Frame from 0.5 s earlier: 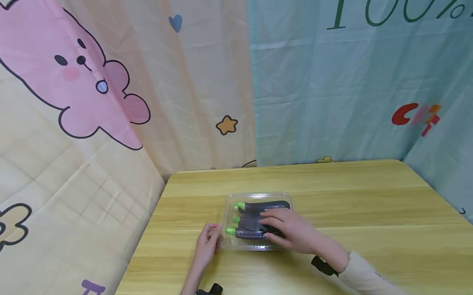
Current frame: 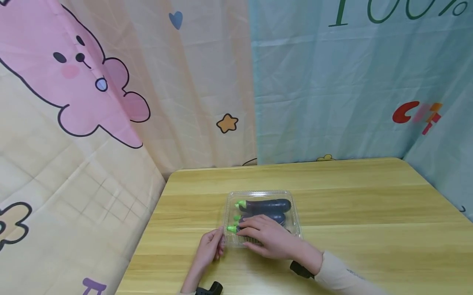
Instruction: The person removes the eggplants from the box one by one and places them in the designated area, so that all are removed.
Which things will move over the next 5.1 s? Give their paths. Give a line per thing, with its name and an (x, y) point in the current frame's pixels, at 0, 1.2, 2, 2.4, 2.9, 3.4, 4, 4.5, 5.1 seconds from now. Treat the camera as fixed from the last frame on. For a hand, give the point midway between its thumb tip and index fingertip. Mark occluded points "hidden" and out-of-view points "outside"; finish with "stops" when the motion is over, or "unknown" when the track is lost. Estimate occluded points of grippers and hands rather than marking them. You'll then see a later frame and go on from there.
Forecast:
left hand: (222, 238) (226, 234) (227, 235) (227, 235) (227, 235) (227, 236) (228, 238) stops
right hand: (239, 241) (236, 239) (235, 242) (234, 239) (231, 237) (232, 234) (230, 237) (232, 234) (233, 234)

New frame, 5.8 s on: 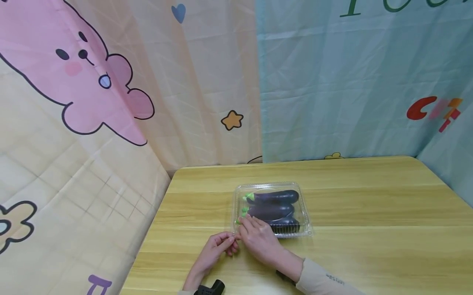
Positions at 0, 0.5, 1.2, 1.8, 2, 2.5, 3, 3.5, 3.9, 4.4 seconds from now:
left hand: (236, 241) (233, 241) (231, 240) (228, 239) (228, 239) (231, 239) (258, 242) (275, 241) (279, 243) (279, 243)
right hand: (237, 233) (244, 237) (259, 239) (282, 241) (287, 241) (292, 241) (294, 243) (297, 243) (297, 241) (294, 238)

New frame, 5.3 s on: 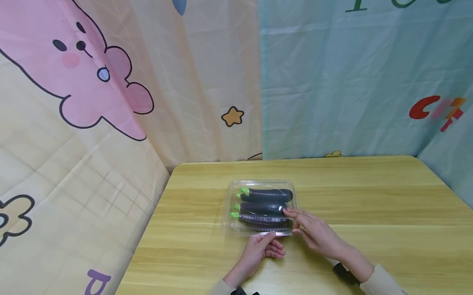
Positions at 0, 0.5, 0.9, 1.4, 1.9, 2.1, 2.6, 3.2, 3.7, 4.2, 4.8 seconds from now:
clear plastic clamshell box: (263, 208) (262, 208) (263, 207) (263, 208) (263, 208) (263, 209) (263, 208) (264, 206) (265, 200) (265, 195) (267, 196)
left hand: (278, 240) (278, 238) (279, 236) (274, 237) (238, 231) (227, 227) (227, 219) (227, 219) (227, 220) (228, 219) (231, 222)
right hand: (292, 232) (293, 231) (292, 231) (294, 233) (292, 234) (293, 234) (293, 230) (296, 188) (295, 168) (292, 169) (292, 172)

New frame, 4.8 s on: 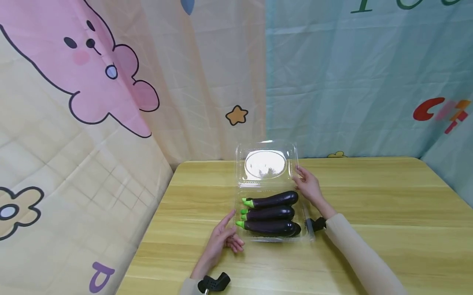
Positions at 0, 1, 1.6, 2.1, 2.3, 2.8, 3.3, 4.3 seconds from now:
right hand: (295, 172) (295, 176) (296, 175) (299, 166) (292, 167) (267, 212) (267, 229) (270, 232)

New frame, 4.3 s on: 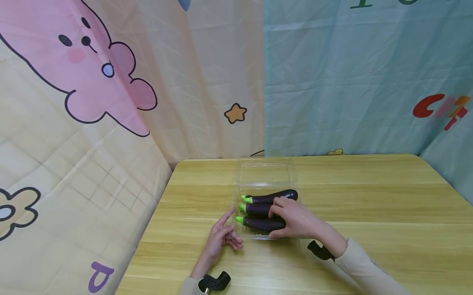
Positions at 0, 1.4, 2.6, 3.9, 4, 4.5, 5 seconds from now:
purple eggplant with green stem: (265, 224) (266, 213) (287, 190) (308, 170) (309, 171) (306, 178) (306, 178)
right hand: (269, 230) (269, 220) (287, 193) (308, 168) (309, 169) (312, 175) (313, 175)

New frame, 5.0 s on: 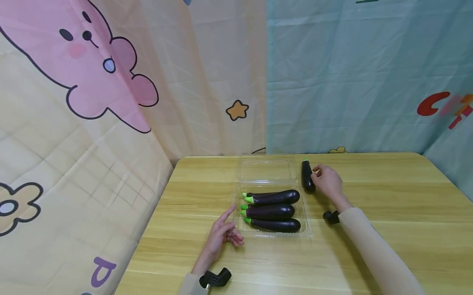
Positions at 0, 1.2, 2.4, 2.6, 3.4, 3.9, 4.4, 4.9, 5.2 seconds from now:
purple eggplant with green stem: (270, 211) (270, 211) (267, 212) (267, 212) (267, 212) (267, 211) (265, 205) (262, 203) (261, 197)
right hand: (314, 173) (270, 203) (271, 216) (271, 217) (270, 216) (270, 214) (267, 208) (264, 205) (262, 200)

